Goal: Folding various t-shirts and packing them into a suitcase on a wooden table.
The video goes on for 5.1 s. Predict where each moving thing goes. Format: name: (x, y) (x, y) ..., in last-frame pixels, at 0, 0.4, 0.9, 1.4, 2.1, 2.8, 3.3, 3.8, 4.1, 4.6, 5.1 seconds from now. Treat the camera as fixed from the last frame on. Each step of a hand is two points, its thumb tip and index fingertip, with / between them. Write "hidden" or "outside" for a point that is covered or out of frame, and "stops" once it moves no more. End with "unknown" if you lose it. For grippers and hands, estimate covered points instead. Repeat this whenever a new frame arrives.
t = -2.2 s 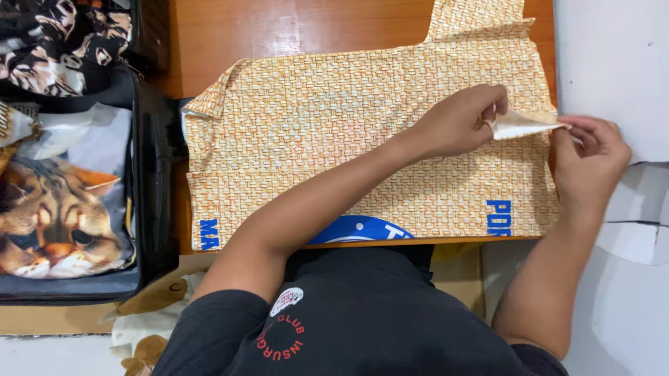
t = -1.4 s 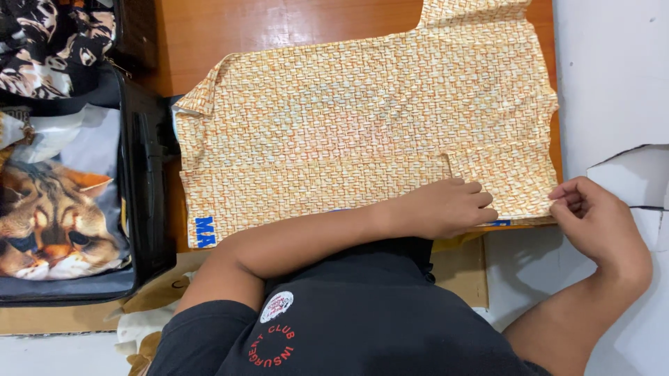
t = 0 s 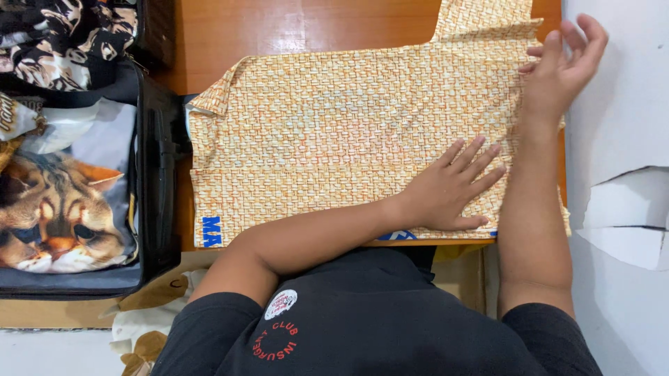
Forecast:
left hand: (488, 220)/(503, 166) (487, 218)/(500, 165) (485, 218)/(500, 166) (485, 217)/(499, 166) (478, 219)/(488, 172) (233, 86)/(214, 79) (208, 65)/(215, 61) (219, 80)/(210, 66) (216, 86)/(209, 70) (202, 81)/(197, 56) (199, 72)/(201, 64)
right hand: (551, 36)/(565, 24) (567, 36)/(556, 24) (506, 49)/(523, 32) (504, 58)/(506, 48) (509, 54)/(507, 44) (495, 62)/(498, 64) (544, 40)/(527, 36) (527, 53)/(537, 18) (533, 49)/(536, 28) (526, 53)/(523, 38) (531, 56)/(524, 42)

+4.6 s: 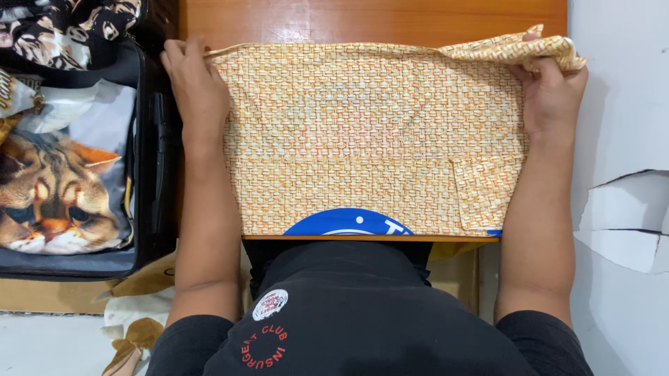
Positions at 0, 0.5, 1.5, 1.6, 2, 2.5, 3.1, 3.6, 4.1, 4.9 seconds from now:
tan woven-pattern t-shirt with blue print: (378, 142) (377, 143) (375, 149) (375, 152) (377, 159) (378, 166) (378, 170) (380, 169) (381, 170) (387, 166)
left hand: (206, 68)/(203, 41) (204, 57)/(207, 50) (211, 92)/(210, 88) (212, 104)/(212, 100) (215, 123)/(218, 112) (208, 132)/(210, 125) (205, 143)/(210, 143) (229, 156)/(218, 151) (219, 141)/(226, 125) (216, 137)/(214, 122)
right hand: (538, 54)/(536, 39) (542, 58)/(537, 43) (550, 110)/(538, 94) (562, 130)/(548, 106) (538, 178)/(527, 162) (581, 172)/(565, 155) (564, 206)/(549, 202) (566, 112)/(569, 106) (562, 100)/(563, 97) (608, 102)/(608, 88)

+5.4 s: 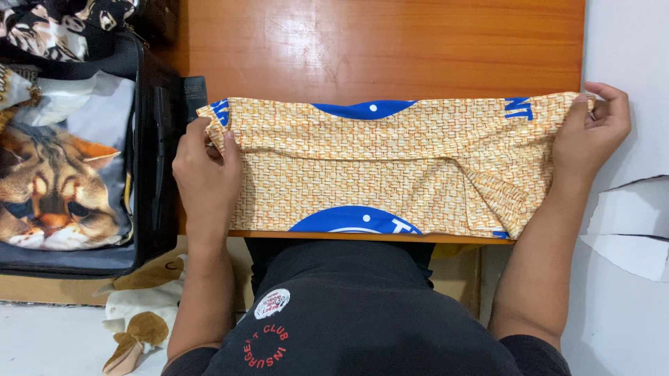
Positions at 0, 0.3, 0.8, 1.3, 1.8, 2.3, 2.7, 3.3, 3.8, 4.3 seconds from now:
left hand: (227, 133)/(211, 121) (216, 135)/(222, 120) (205, 124)/(198, 93) (215, 115)/(209, 102) (253, 139)/(247, 123) (276, 145)/(258, 104) (273, 141)/(252, 102) (289, 153)/(276, 108) (270, 146)/(264, 144) (271, 132)/(265, 105)
right hand: (583, 102)/(587, 91) (590, 102)/(585, 94) (607, 96)/(608, 89) (586, 100)/(582, 91) (579, 102)/(574, 94) (587, 100)/(577, 96) (583, 98)/(579, 89) (489, 194)/(508, 197) (480, 208)/(487, 210) (513, 124)/(540, 99)

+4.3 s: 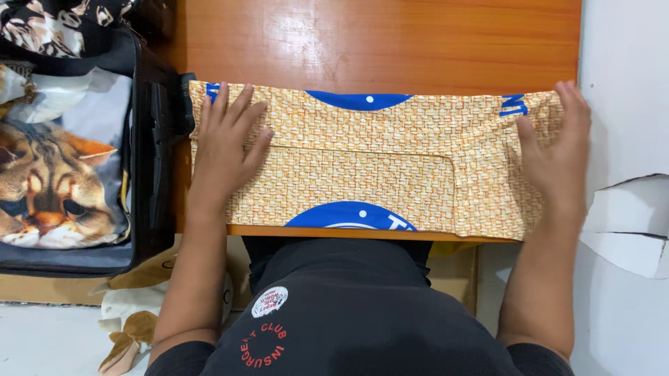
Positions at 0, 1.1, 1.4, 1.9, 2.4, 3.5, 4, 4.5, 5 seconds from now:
left hand: (271, 131)/(264, 104) (455, 239)/(470, 225) (453, 244)/(465, 238) (467, 231)/(479, 228) (489, 192)/(492, 188) (477, 136)/(485, 126) (473, 154)/(480, 113) (465, 151)/(472, 109) (470, 149)/(478, 114)
right hand: (513, 124)/(541, 99) (562, 121)/(574, 110) (580, 124)/(567, 133) (613, 165)/(548, 153) (503, 198)/(491, 148) (550, 136)/(550, 128) (557, 128)/(554, 113) (550, 129)/(551, 110) (543, 131)/(545, 114)

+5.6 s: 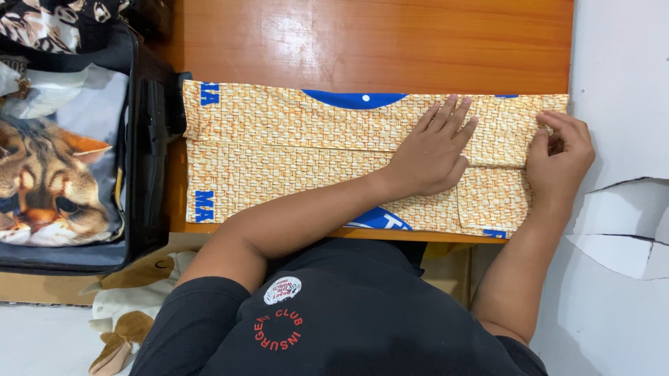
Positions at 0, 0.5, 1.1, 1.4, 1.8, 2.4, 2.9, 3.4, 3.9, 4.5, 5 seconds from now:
tan woven-pattern t-shirt with blue print: (377, 162) (377, 162) (377, 162) (377, 162) (377, 162) (377, 162) (377, 162) (376, 164) (383, 164) (402, 166) (406, 165)
left hand: (462, 157)/(471, 117) (469, 158)/(478, 121) (462, 157)/(474, 120) (467, 161)/(476, 119) (466, 159)/(476, 120) (425, 160)/(430, 138) (232, 157)/(202, 137) (223, 138)/(214, 128) (260, 150)/(238, 115) (294, 171)/(302, 129) (252, 125)/(242, 112)
right hand: (543, 134)/(538, 121) (486, 157)/(503, 128) (565, 145)/(566, 112) (506, 120)/(520, 89) (497, 125)/(515, 94) (496, 126)/(514, 94) (495, 126)/(513, 94) (494, 128)/(512, 98) stops

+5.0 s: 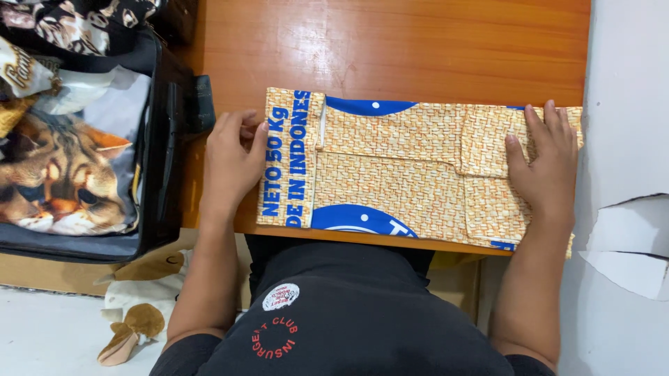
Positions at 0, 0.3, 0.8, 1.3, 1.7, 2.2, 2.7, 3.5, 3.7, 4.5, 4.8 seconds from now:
tan woven-pattern t-shirt with blue print: (416, 170) (420, 170) (424, 170) (418, 172) (418, 170) (418, 169) (419, 168) (421, 168) (422, 167) (402, 148) (398, 153)
left hand: (265, 125)/(256, 113) (270, 94)/(262, 100) (278, 69)/(265, 86) (282, 73)/(265, 87) (282, 70)/(265, 85) (295, 76)/(277, 92) (293, 83)/(284, 77) (293, 87)/(304, 86) (295, 98)/(308, 87) (251, 41)/(249, 44) (249, 35)/(249, 34)
right hand: (509, 138)/(528, 108) (427, 148)/(436, 113) (271, 166)/(285, 115) (271, 163)/(286, 108) (279, 161)/(292, 111) (279, 161)/(293, 112) (278, 160)/(292, 104) (282, 185)/(275, 167) (269, 194)/(277, 171) (274, 173)/(273, 170) (281, 173)/(284, 159)

